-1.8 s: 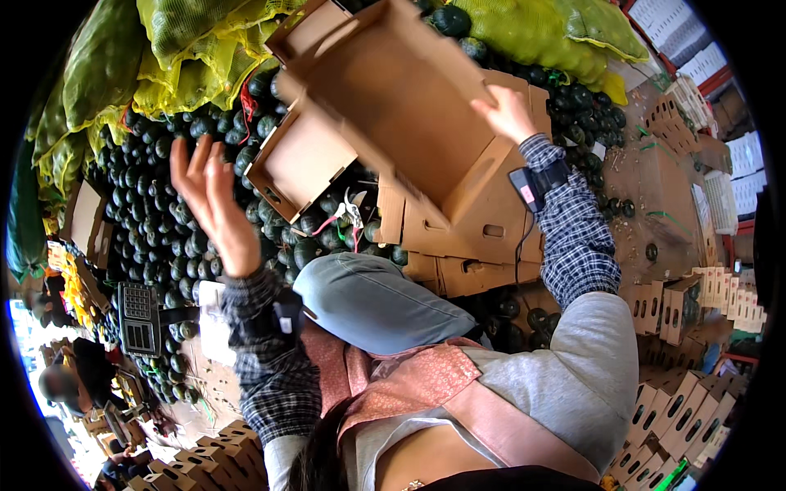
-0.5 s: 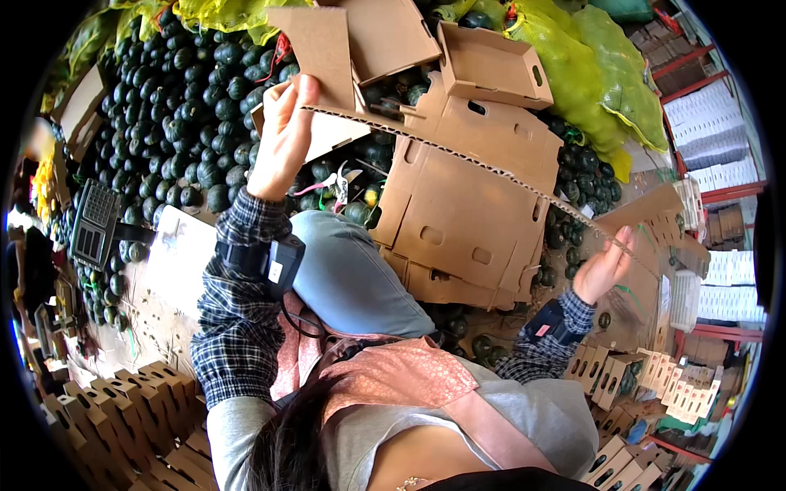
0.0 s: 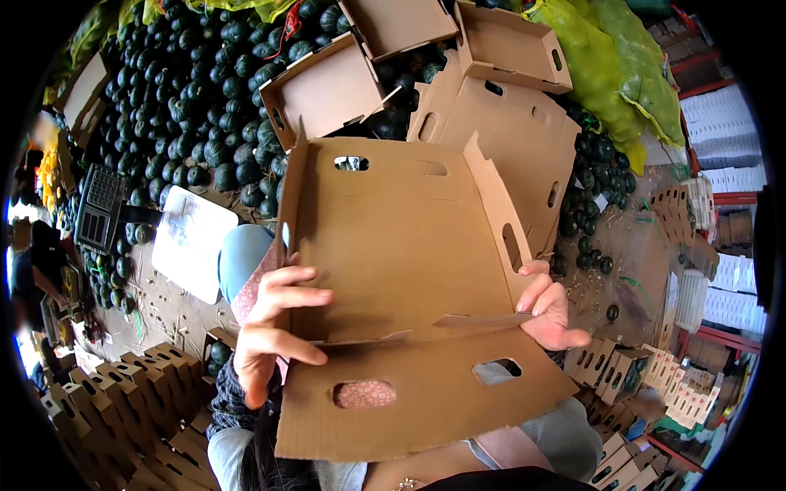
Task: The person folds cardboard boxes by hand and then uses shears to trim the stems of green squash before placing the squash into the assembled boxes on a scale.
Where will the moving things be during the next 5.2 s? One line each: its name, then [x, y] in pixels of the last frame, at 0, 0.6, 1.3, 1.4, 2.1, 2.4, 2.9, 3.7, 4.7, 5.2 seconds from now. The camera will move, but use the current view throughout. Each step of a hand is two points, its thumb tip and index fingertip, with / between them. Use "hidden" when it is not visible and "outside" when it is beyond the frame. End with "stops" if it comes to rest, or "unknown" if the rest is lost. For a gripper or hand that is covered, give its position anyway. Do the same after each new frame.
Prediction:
brown cardboard tray box: [399, 252] [268, 210] [264, 192] [267, 194] [280, 289] [295, 301] [285, 285] [318, 255] outside outside
brown cardboard tray box: [510, 153] [510, 153] [510, 153] [510, 153] [510, 153] [510, 153] [510, 153] [510, 153] [491, 174] [540, 131]
left hand: [298, 391]/[307, 346] [198, 322]/[153, 318] [253, 291]/[253, 264] [256, 287]/[260, 265] [188, 289]/[191, 266] [207, 294]/[219, 267] [206, 280]/[174, 276] [230, 205]/[232, 198] [435, 160]/[422, 163] [412, 82]/[418, 74]
right hand: [566, 343]/[535, 313] [378, 253]/[390, 192] [357, 277]/[359, 231] [357, 282]/[355, 239] [382, 174]/[369, 134] [379, 175]/[355, 195] [373, 181]/[361, 135] [338, 175]/[344, 172] [557, 221]/[562, 230] [660, 248]/[657, 228]

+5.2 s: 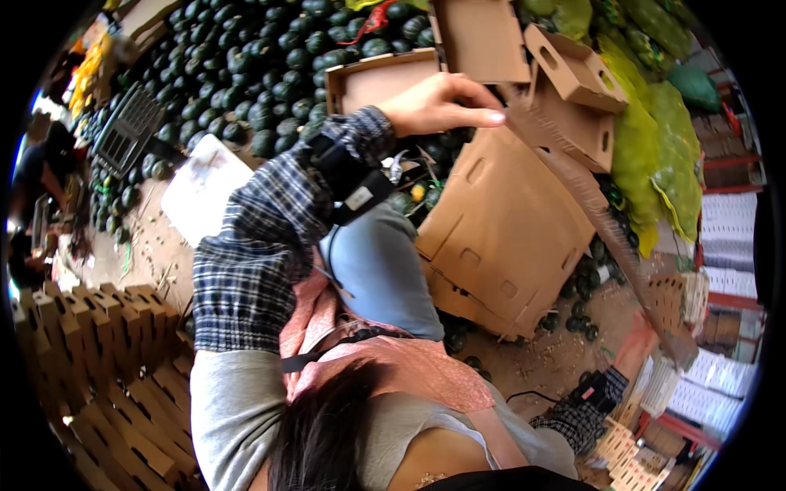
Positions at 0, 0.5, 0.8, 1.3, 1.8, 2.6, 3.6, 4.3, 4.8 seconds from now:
brown cardboard tray box: [589, 203] [328, 260] [261, 296] [306, 201] [317, 226] [338, 262] [357, 259] [329, 267] [463, 2]
brown cardboard tray box: [506, 231] [506, 231] [506, 231] [506, 231] [506, 231] [506, 231] [506, 231] [506, 231] [522, 211]
left hand: [499, 123]/[499, 116] [243, 266]/[209, 279] [232, 440]/[228, 364] [307, 323]/[297, 296] [203, 231]/[160, 210] [247, 255]/[251, 227] [280, 273]/[284, 192] [262, 224]/[258, 211] [469, 202]/[443, 170]
right hand: [648, 327]/[650, 310] [502, 204]/[515, 195] [455, 347]/[433, 295] [393, 275]/[401, 254] [439, 174]/[437, 127] [471, 164]/[440, 173] [437, 151]/[450, 160] [369, 171]/[377, 173] [596, 206]/[619, 221]

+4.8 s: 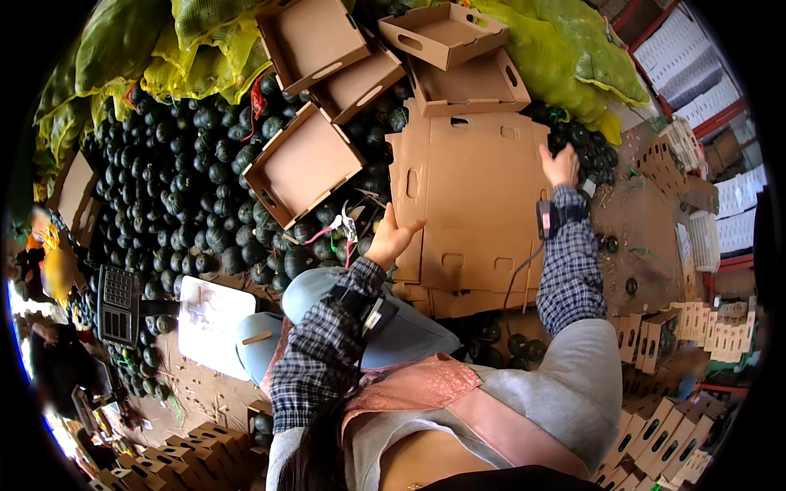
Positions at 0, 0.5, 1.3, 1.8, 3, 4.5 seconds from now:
brown cardboard tray box: [473, 196] [491, 221] [297, 376] [313, 312] [345, 346] [432, 50]
brown cardboard tray box: hidden hidden [479, 188] [479, 188] [479, 188] [383, 292]
left hand: [421, 220]/[387, 205] [396, 225]/[390, 195] [284, 490]/[241, 456] [337, 406]/[337, 396] [264, 340]/[257, 322] [184, 345]/[185, 313]
right hand: [539, 145]/[569, 143] [595, 243]/[592, 228] [482, 350]/[403, 317] [418, 343]/[411, 335] [337, 274]/[339, 264] [579, 204]/[553, 196]

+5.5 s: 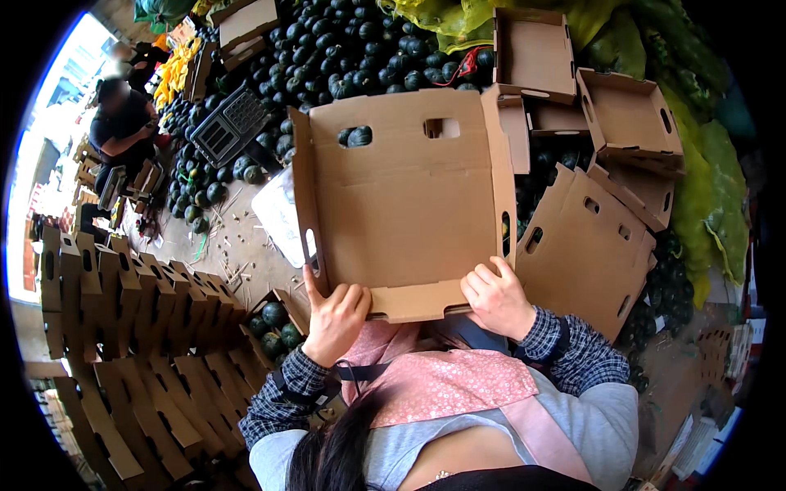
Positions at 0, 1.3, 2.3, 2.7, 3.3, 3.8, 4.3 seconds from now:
brown cardboard tray box: [405, 209] [430, 298] [608, 57] stops
brown cardboard tray box: [585, 252] [585, 252] [572, 271] [583, 280] [502, 126] [415, 282] [417, 248]
left hand: [365, 310]/[365, 297] [328, 270]/[355, 252] [531, 247]/[520, 246] [533, 243]/[531, 242] [296, 71]/[305, 65] [283, 406]/[320, 341] [379, 344]/[378, 332]
right hand: [467, 306]/[472, 293] [551, 242]/[510, 238] [621, 301]/[637, 312] [636, 340]/[635, 339] [666, 182]/[665, 172] [583, 344]/[539, 291] [477, 325]/[483, 319]

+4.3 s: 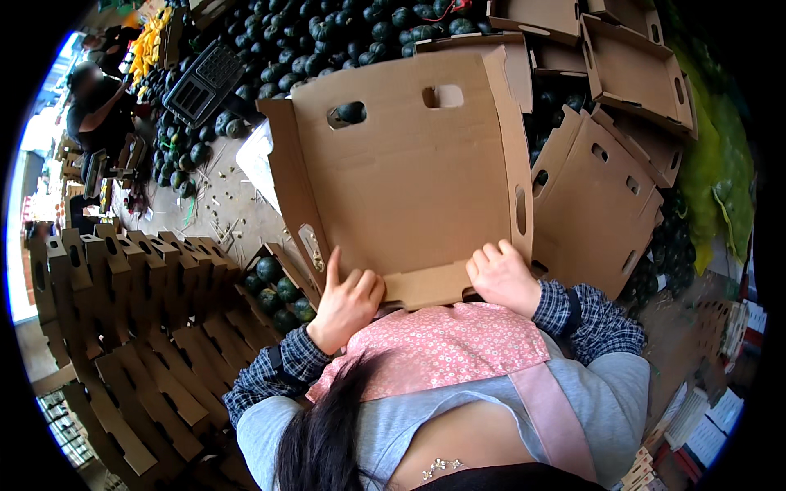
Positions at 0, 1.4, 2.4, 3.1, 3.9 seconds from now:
brown cardboard tray box: [411, 190] [419, 211] [416, 212] [419, 215] [440, 226]
left hand: [374, 297]/[373, 284] [319, 171]/[335, 153] [298, 168]/[315, 147] [238, 145]/[250, 131] [344, 229]/[345, 177]
right hand: [478, 275]/[484, 269] [536, 135]/[496, 141] [525, 142]/[494, 170] [526, 137]/[492, 167] [505, 208]/[487, 161]

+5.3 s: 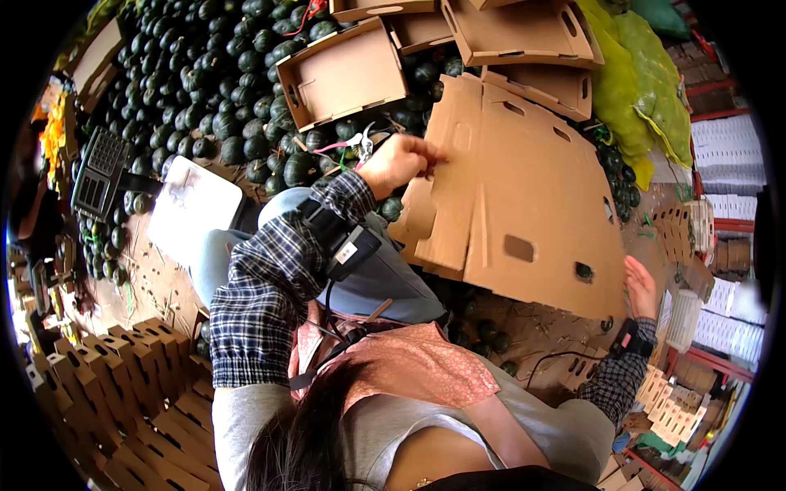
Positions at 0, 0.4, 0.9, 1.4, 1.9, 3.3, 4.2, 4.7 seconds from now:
brown cardboard tray box: [522, 196] [438, 89] [293, 259] [259, 165] [311, 242] outside [511, 29] [511, 29]
brown cardboard tray box: hidden [439, 262] [439, 262] [439, 262] [439, 262] [439, 262] [556, 162] [267, 112]
left hand: [426, 164]/[444, 160] [212, 47]/[234, 42] [286, 405]/[277, 387] [270, 273]/[246, 259] [206, 274]/[190, 235] [392, 178]/[389, 97] [423, 89]/[431, 83] [128, 196]/[103, 180]
right hand: [629, 274]/[626, 257] [641, 198]/[637, 181] [461, 198]/[447, 172] [377, 212]/[374, 165] [398, 177]/[387, 129] outside [677, 281]/[663, 244] [445, 62]/[432, 76]

